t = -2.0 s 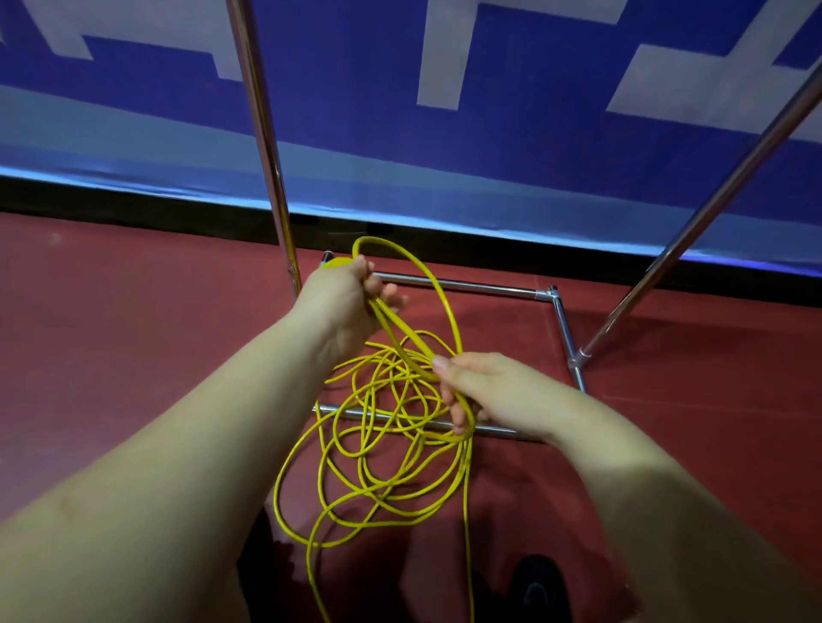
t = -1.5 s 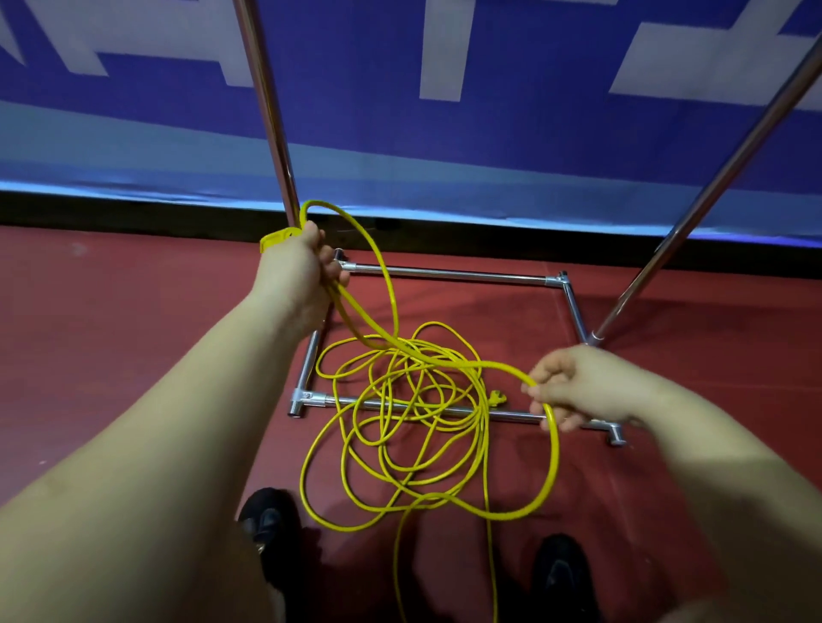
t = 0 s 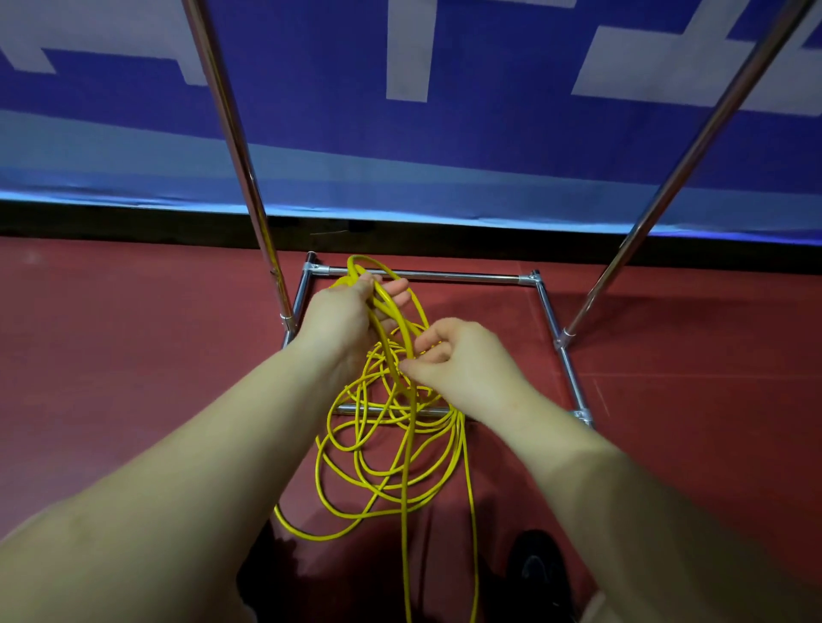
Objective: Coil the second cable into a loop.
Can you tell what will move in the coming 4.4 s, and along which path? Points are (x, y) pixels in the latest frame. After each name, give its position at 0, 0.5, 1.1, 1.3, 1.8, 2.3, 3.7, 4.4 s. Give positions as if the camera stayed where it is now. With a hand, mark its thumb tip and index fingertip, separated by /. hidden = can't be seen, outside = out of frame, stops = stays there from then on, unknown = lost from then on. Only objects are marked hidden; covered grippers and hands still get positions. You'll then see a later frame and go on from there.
yellow extension cable: (396, 357) (384, 372) (424, 378) (429, 379) (438, 384) (381, 367) (391, 344) (420, 380)
left hand: (368, 275)/(388, 270) (373, 269)/(397, 278) (437, 304)/(446, 315) (445, 309)/(457, 321) (464, 323)/(481, 337) (382, 251)/(392, 259) (308, 250)/(300, 244) (449, 302)/(463, 318)
right hand: (395, 362)/(413, 352) (456, 301)/(449, 302) (469, 305)/(464, 299) (467, 283)/(464, 289) (456, 297)/(472, 294) (464, 327)/(465, 342) (427, 397)/(444, 423) (516, 285)/(515, 292)

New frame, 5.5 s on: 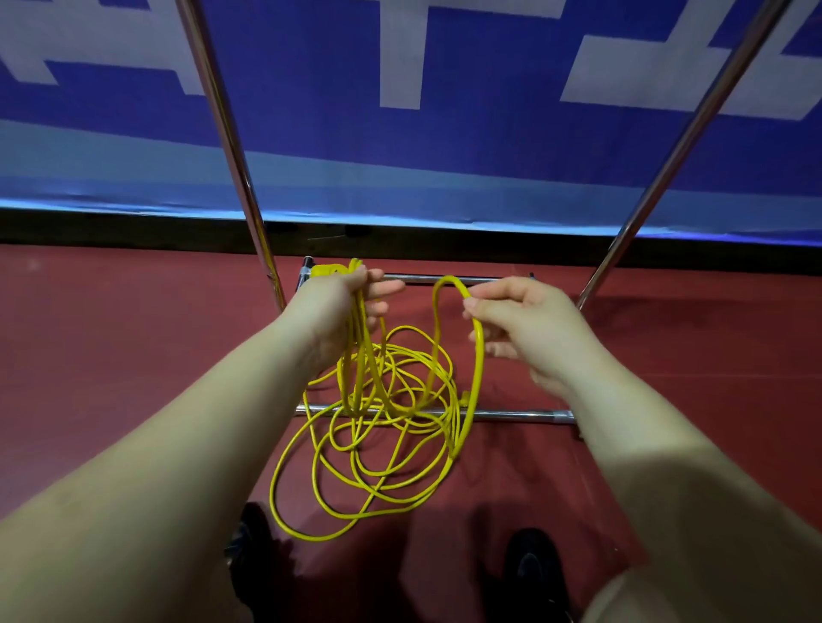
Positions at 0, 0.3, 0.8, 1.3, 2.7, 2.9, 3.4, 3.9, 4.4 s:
yellow extension cable: (372, 372) (383, 376) (406, 375) (368, 364) (392, 370) (385, 370) (381, 378) (411, 384) (404, 371)
left hand: (365, 269)/(384, 275) (406, 283)/(425, 297) (422, 294)/(439, 306) (332, 247)/(339, 255) (365, 265)/(380, 270) (353, 256)/(373, 266) (387, 268)/(405, 286) (444, 306)/(455, 327) (404, 261)/(424, 293)
right hand: (460, 300)/(464, 294) (453, 294)/(452, 292) (415, 313)/(424, 325) (448, 426)/(463, 428) (421, 386)/(424, 381) (442, 381)/(435, 365) (468, 312)/(469, 310) (460, 306)/(461, 308) (420, 339)/(430, 365)

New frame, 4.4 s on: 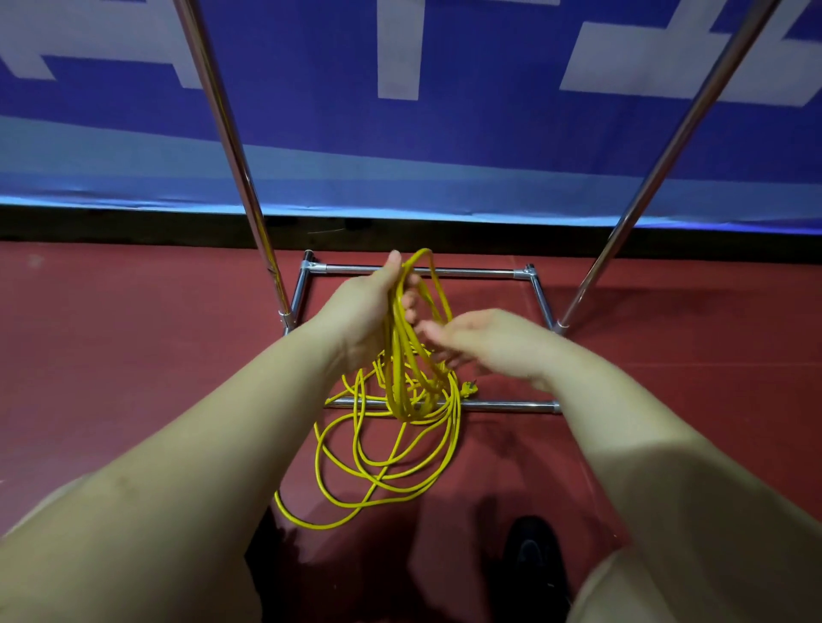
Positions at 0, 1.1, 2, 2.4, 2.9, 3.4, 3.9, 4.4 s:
yellow extension cable: (403, 360) (409, 365) (384, 354) (355, 361) (393, 363) (404, 359) (397, 345) (352, 346)
left hand: (402, 251)/(422, 283) (441, 295)/(450, 306) (364, 255)/(377, 257) (323, 244)/(338, 251) (421, 273)/(417, 286) (446, 277)/(437, 300) (377, 251)/(392, 259) (365, 241)/(362, 252)
right hand: (419, 328)/(429, 353) (493, 269)/(483, 277) (432, 395)/(447, 396) (464, 333)/(460, 333) (463, 284)/(458, 296) (446, 302)/(430, 285) (415, 399)/(430, 410) (486, 316)/(484, 328)

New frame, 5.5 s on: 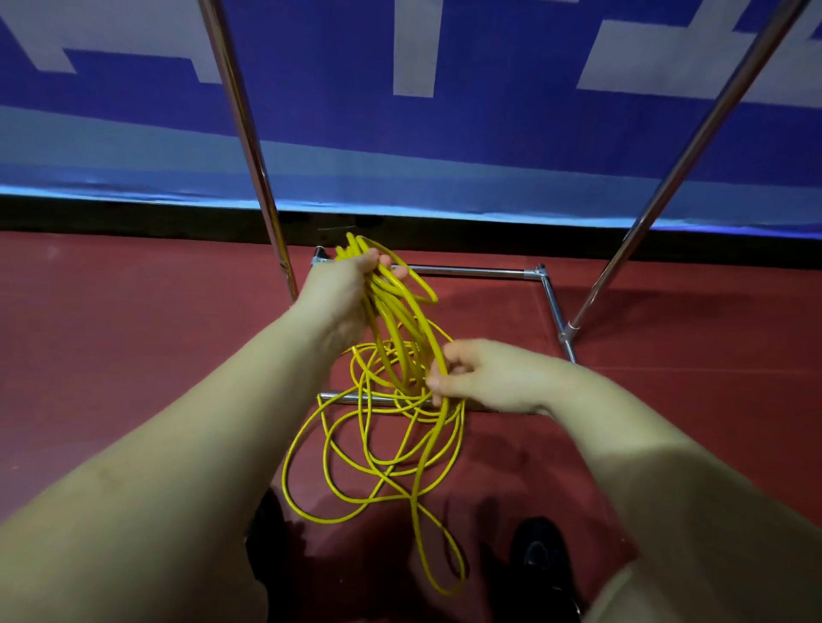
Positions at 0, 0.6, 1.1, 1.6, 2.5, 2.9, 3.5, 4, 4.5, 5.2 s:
yellow extension cable: (401, 344) (375, 355) (404, 360) (422, 365) (369, 337) (419, 350) (413, 348) (393, 330) (392, 353) (437, 359)
left hand: (377, 253)/(386, 250) (390, 268)/(392, 276) (435, 273)/(434, 299) (455, 284)/(452, 308) (368, 243)/(364, 250) (445, 292)/(442, 290) (396, 270)/(412, 275) (346, 246)/(353, 243) (390, 275)/(390, 281) (450, 292)/(466, 296)
right hand: (421, 383)/(430, 390) (482, 302)/(473, 293) (465, 302)/(446, 295) (431, 325)/(448, 317) (494, 307)/(490, 313) (510, 267)/(503, 273) (426, 347)/(449, 353) (474, 432)/(477, 426) (502, 297)/(491, 303) (475, 284)/(471, 272)

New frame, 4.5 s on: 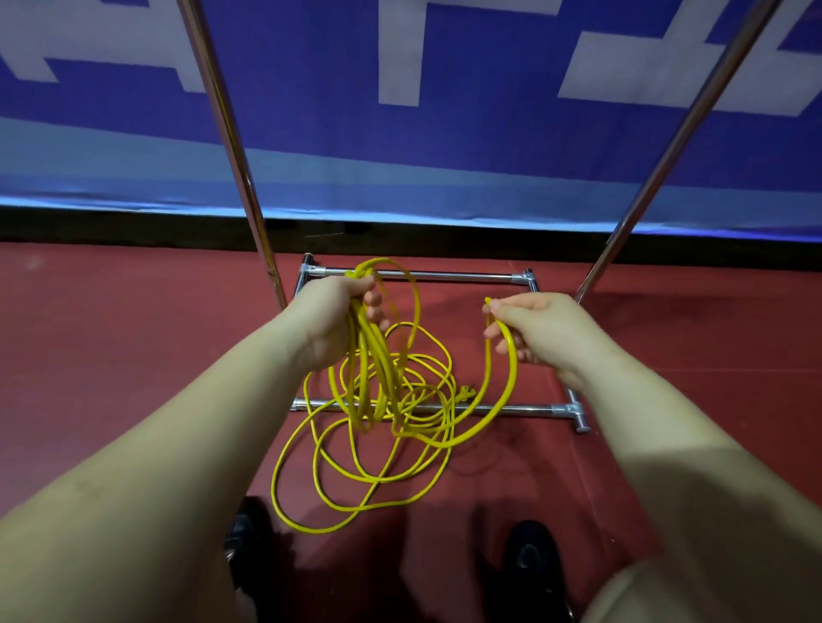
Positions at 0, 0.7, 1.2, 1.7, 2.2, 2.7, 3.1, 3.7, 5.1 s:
yellow extension cable: (379, 360) (423, 365) (408, 367) (390, 342) (347, 333) (420, 359) (405, 350) (360, 333) (389, 335)
left hand: (376, 281)/(376, 288) (435, 298)/(451, 302) (417, 303)/(438, 309) (353, 256)/(364, 263) (352, 248)/(354, 253) (447, 327)/(447, 323) (407, 288)/(418, 287) (342, 254)/(355, 255) (351, 242)/(356, 249)
right hand: (486, 302)/(475, 308) (459, 290)/(456, 278) (435, 319)/(410, 295) (429, 402)/(439, 419) (491, 308)/(489, 316) (522, 260)/(513, 266) (408, 365)/(436, 362) (466, 337)/(466, 317) (460, 433)/(459, 449)

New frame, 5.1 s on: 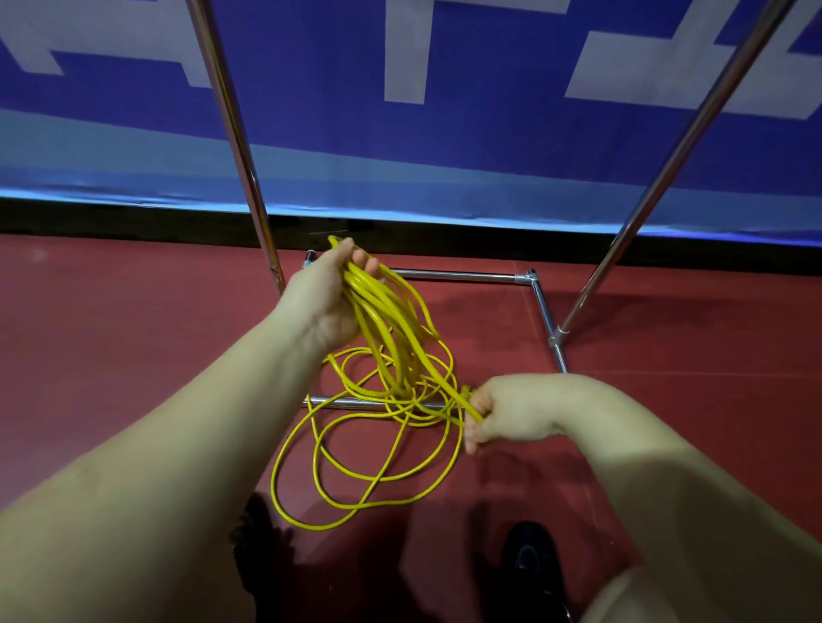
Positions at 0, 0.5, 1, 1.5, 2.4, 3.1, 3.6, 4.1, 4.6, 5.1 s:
yellow extension cable: (392, 334) (372, 331) (427, 353) (403, 334) (389, 348) (397, 346) (358, 321) (393, 338) (418, 340) (400, 337)
left hand: (355, 240)/(360, 247) (397, 275)/(407, 280) (458, 324)/(463, 316) (397, 268)/(412, 270) (409, 268)/(402, 287) (388, 267)/(411, 289) (325, 229)/(331, 237) (420, 294)/(417, 300) (443, 299)/(448, 306) (403, 274)/(418, 278)
right hand: (461, 434)/(460, 450) (493, 295)/(489, 300) (512, 258)/(504, 272) (432, 386)/(455, 389) (483, 304)/(470, 279) (412, 338)/(418, 333) (459, 403)/(451, 402) (502, 268)/(502, 274) (514, 248)/(500, 271) (414, 332)/(428, 337)

